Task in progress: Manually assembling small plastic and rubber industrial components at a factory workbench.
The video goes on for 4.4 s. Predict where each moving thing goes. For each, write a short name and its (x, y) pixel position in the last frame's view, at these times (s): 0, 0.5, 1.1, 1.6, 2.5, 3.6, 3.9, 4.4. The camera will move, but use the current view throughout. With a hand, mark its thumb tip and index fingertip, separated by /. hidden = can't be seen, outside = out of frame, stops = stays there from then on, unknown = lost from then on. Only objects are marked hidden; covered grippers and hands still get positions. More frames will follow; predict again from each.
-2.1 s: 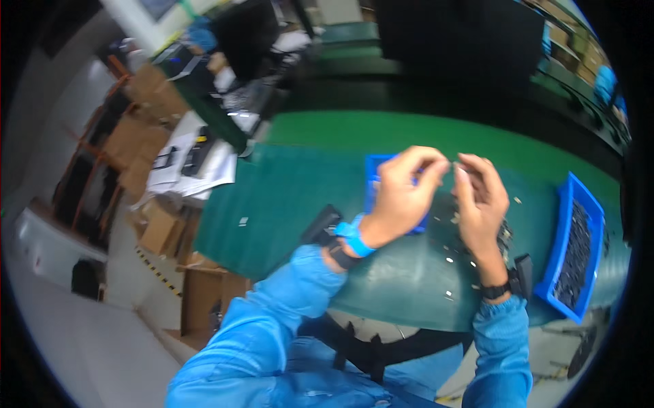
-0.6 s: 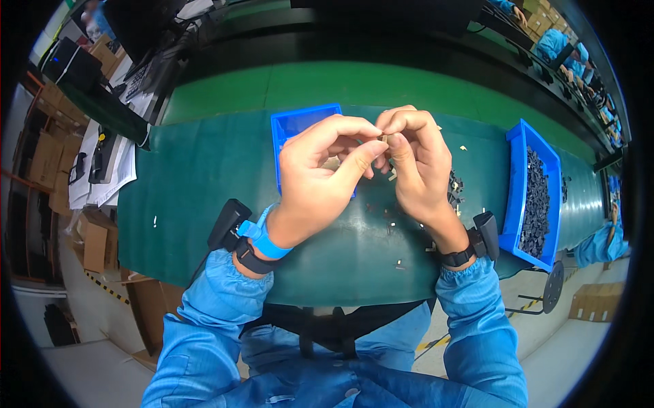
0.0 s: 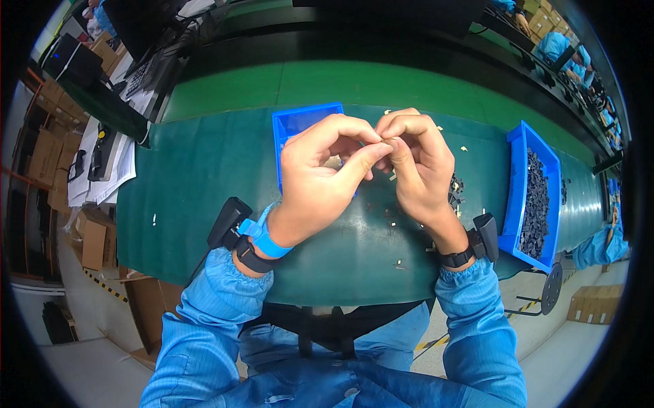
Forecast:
black and gold flexible film strip: (385, 141) (384, 141) (381, 139) (379, 138) (395, 116) (400, 113) (390, 124) (386, 121)
small dark gray plastic part: hidden hidden hidden hidden hidden (377, 131) (367, 121) (367, 123)
left hand: (381, 150)/(378, 137) (379, 149)/(374, 140) (371, 138)/(365, 128) (377, 147)/(370, 135) (306, 129)/(309, 118) (371, 131)/(376, 123) (358, 125)/(365, 110) (359, 129)/(364, 108)
right hand: (385, 138)/(384, 133) (385, 137)/(383, 134) (397, 122)/(392, 121) (384, 135)/(380, 132) (408, 134)/(405, 115) (384, 139)/(404, 107) (386, 137)/(390, 118) (383, 134)/(385, 120)

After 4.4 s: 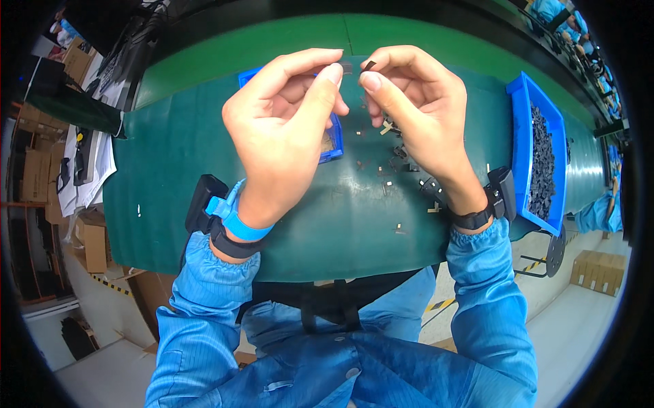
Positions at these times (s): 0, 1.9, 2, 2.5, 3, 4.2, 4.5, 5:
black and gold flexible film strip: (369, 66) (369, 68) (369, 68) (365, 70) (364, 71) (361, 79) stops
small dark gray plastic part: (345, 68) (354, 72) (354, 72) (346, 75) (352, 75) (352, 82) (355, 83) (356, 85)
left hand: (336, 76)/(340, 53) (344, 83)/(349, 60) (344, 86)/(348, 61) (345, 85)/(345, 62) (341, 83)/(346, 60) (333, 86)/(343, 64) (335, 86)/(342, 65) (338, 89)/(336, 68)
right hand: (366, 80)/(367, 65) (365, 81)/(366, 75) (365, 82)/(365, 75) (363, 84)/(360, 75) (361, 81)/(354, 78) (370, 98)/(367, 68) stops

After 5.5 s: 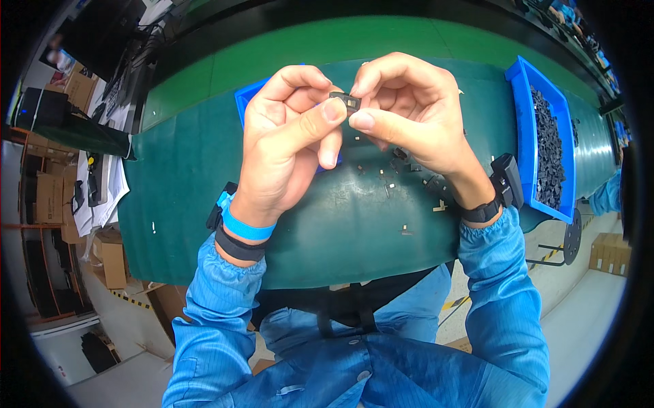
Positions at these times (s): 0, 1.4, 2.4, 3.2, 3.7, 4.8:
small dark gray plastic part: (348, 103) (347, 94) (353, 98) (350, 99) (347, 89) hidden
left hand: (331, 108)/(324, 80) (332, 99)/(329, 74) (324, 95)/(335, 85) (327, 96)/(330, 73) (310, 89)/(308, 83) (364, 120)/(375, 112)
right hand: (358, 118)/(349, 91) (355, 98)/(326, 88) (345, 114)/(332, 97) (347, 110)/(336, 82) (349, 100)/(347, 86) (435, 163)/(435, 145)

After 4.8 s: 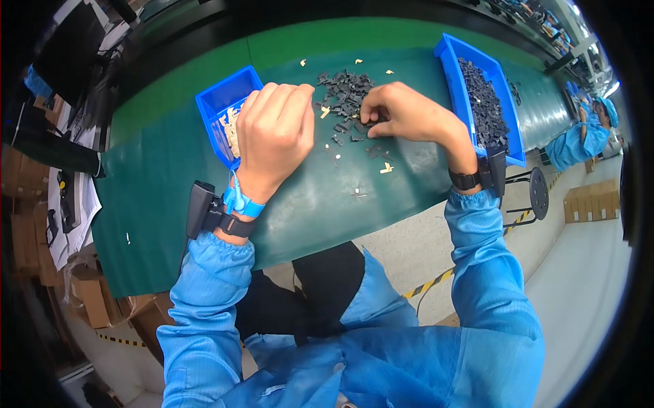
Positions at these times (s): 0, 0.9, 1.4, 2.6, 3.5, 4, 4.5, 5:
left hand: (303, 102)/(310, 92) (301, 105)/(308, 100) (302, 108)/(307, 96) (293, 100)/(287, 87) (293, 105)/(290, 96) (296, 103)/(291, 96) (291, 103)/(285, 93) (290, 104)/(284, 94)
right hand: (374, 134)/(371, 119) (379, 148)/(378, 139) (379, 133)/(384, 124) (304, 83)/(298, 77) (312, 100)/(301, 91) (307, 101)/(298, 90) (302, 102)/(299, 92) (302, 106)/(301, 96)

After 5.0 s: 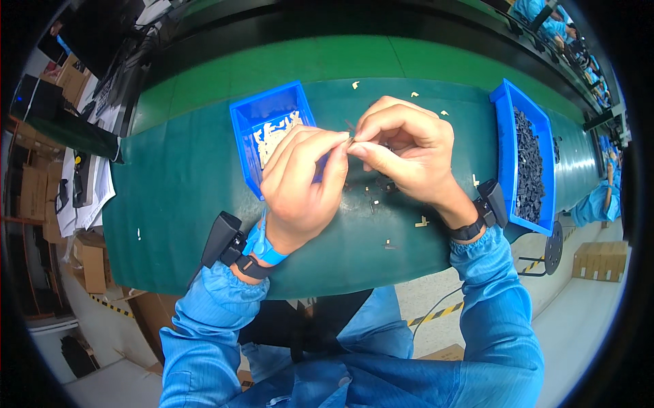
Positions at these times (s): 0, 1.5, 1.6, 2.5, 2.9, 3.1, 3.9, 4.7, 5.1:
black and gold flexible film strip: (350, 137) (267, 84) (269, 84) (344, 119) (352, 128) (352, 130) (352, 130) (349, 136) (348, 136)
left hand: (342, 142)/(339, 134) (269, 95)/(263, 88) (269, 95)/(264, 89) (329, 129)/(325, 121) (343, 140)/(338, 120) (347, 141)/(339, 124) (348, 142)/(335, 127) (353, 147)/(335, 137) (355, 144)/(337, 135)
right hand: (356, 149)/(357, 139) (313, 151)/(314, 141) (316, 150)/(315, 139) (348, 126)/(353, 114) (347, 132)/(353, 119) (347, 133)/(353, 120) (345, 137)/(349, 123) (349, 139)/(345, 130) (349, 139)/(345, 129)

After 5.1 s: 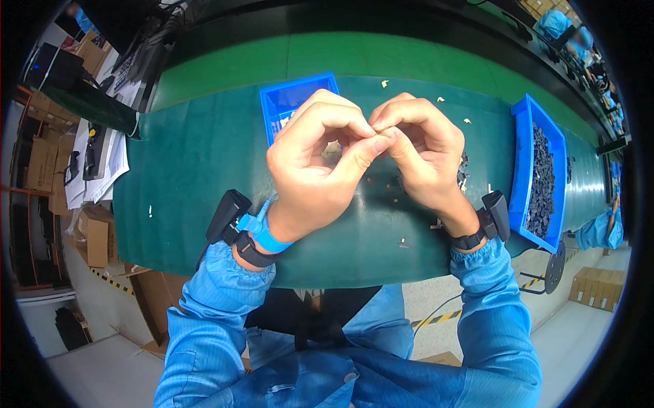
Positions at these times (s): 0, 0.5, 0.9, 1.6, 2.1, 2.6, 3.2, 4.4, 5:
black and gold flexible film strip: (379, 132) (394, 107) (414, 83) (381, 111) (416, 117) (423, 109) (400, 113) (390, 119) (388, 122)
small dark gray plastic part: hidden hidden hidden hidden (380, 127) (383, 124) (369, 115) (378, 120) (375, 123)
left hand: (384, 141)/(369, 130) (379, 136)/(366, 126) (328, 97)/(321, 93) (314, 114)/(311, 112) (378, 140)/(373, 120) (365, 134)/(368, 115) (358, 122)/(357, 102) (361, 131)/(363, 109) (364, 131)/(361, 108)
right hand: (379, 135)/(376, 125) (388, 123)/(387, 113) (419, 100)/(421, 86) (404, 130)/(394, 111) (391, 126)/(417, 99) (388, 134)/(417, 100) (392, 133)/(398, 113) (387, 136)/(392, 130) (391, 138)/(388, 130)

